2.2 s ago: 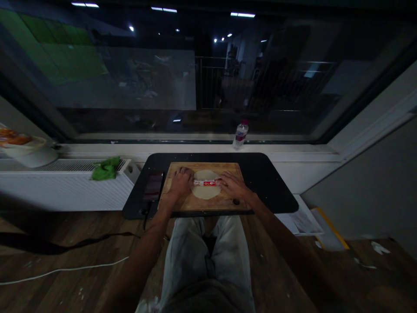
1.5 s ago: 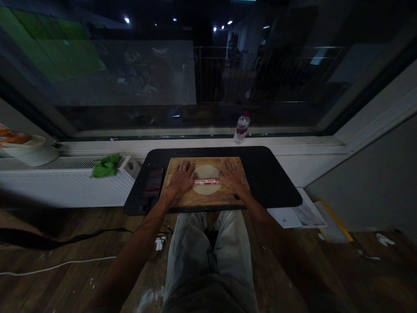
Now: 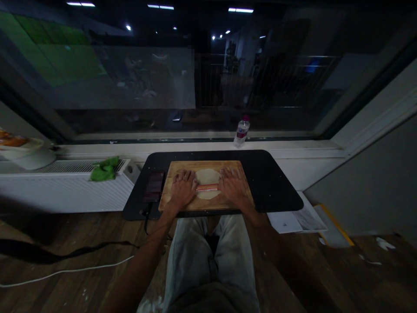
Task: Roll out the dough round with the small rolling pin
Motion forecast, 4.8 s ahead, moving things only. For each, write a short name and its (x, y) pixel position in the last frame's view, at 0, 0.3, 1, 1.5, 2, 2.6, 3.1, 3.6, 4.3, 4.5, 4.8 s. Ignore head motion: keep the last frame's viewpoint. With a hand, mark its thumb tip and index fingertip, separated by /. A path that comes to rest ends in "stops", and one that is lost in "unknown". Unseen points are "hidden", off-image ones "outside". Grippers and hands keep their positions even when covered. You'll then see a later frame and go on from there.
left hand: (194, 180)/(195, 172) (195, 175)/(196, 169) (198, 189)/(196, 179) (197, 189)/(194, 179) (201, 193)/(199, 183) (199, 188)/(196, 179) (197, 177)/(199, 170) (192, 169)/(197, 161) (194, 168)/(195, 161) (193, 171)/(195, 163) (191, 174)/(194, 165)
right hand: (221, 178)/(220, 170) (218, 174)/(216, 167) (214, 173)/(211, 162) (208, 169)/(206, 160) (220, 177)/(216, 165) (225, 183)/(227, 171) (226, 186)/(226, 176) (228, 183)/(225, 175) (221, 183)/(221, 170) (220, 185)/(221, 172) (217, 189)/(218, 176)

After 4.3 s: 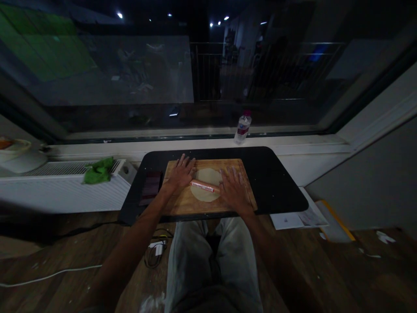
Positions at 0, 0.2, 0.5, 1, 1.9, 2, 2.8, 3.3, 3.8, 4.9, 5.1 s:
small wooden rolling pin with red label: (205, 186) (206, 188) (203, 190) (200, 193) (203, 189) (203, 189) (204, 188) (203, 188) (203, 188) (202, 197) (204, 194)
left hand: (193, 168)/(194, 160) (192, 171)/(194, 162) (190, 174)/(193, 164) (185, 180)/(188, 169) (201, 197)/(203, 181) (201, 197)/(203, 180) (199, 195)/(203, 180) (199, 196)/(203, 182) (201, 196)/(203, 183) (187, 188)/(191, 175) (189, 186)/(190, 172)
right hand: (222, 183)/(221, 170) (220, 186)/(221, 172) (217, 191)/(218, 176) (213, 199)/(214, 185) (206, 192)/(204, 186) (206, 193)/(203, 185) (204, 196)/(204, 183) (206, 195)/(204, 183) (207, 194)/(204, 183) (219, 195)/(220, 181) (220, 190)/(220, 177)

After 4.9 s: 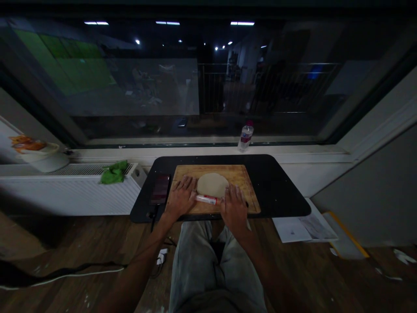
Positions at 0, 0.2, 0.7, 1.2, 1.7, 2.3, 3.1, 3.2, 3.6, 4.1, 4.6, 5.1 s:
small wooden rolling pin with red label: (208, 199) (209, 196) (211, 182) (210, 190) (219, 171) (221, 166) (216, 174) (211, 177) (209, 178) (209, 180) (210, 184) (213, 191)
left hand: (194, 191)/(197, 179) (195, 188)/(197, 176) (194, 164)/(195, 158) (195, 179)/(194, 172) (191, 183)/(189, 177) (199, 193)/(197, 178) (188, 169)/(190, 164) (190, 167)/(192, 163) (194, 176)/(201, 163) (199, 173)/(198, 166) (197, 182)/(193, 172) (202, 195)/(198, 183)
right hand: (224, 198)/(224, 184) (225, 193)/(225, 181) (223, 161)/(224, 158) (221, 182)/(218, 173) (231, 180)/(229, 177) (228, 177)/(224, 179) (229, 184)/(227, 181) (226, 182)/(224, 178) (219, 175)/(217, 177) (218, 168)/(219, 159) (221, 175)/(219, 165) (225, 183)/(225, 174)

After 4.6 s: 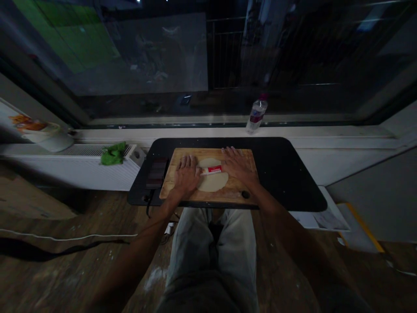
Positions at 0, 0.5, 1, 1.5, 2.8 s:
small wooden rolling pin with red label: (211, 170) (213, 178) (214, 186) (213, 172) (214, 175)
left hand: (196, 167)/(193, 156) (199, 181)/(197, 168) (203, 198)/(201, 180) (199, 166)/(199, 156) (200, 173)/(194, 159)
right hand: (223, 161)/(222, 149) (227, 170)/(227, 159) (234, 185)/(235, 169) (226, 164)/(226, 150) (222, 163)/(223, 148)

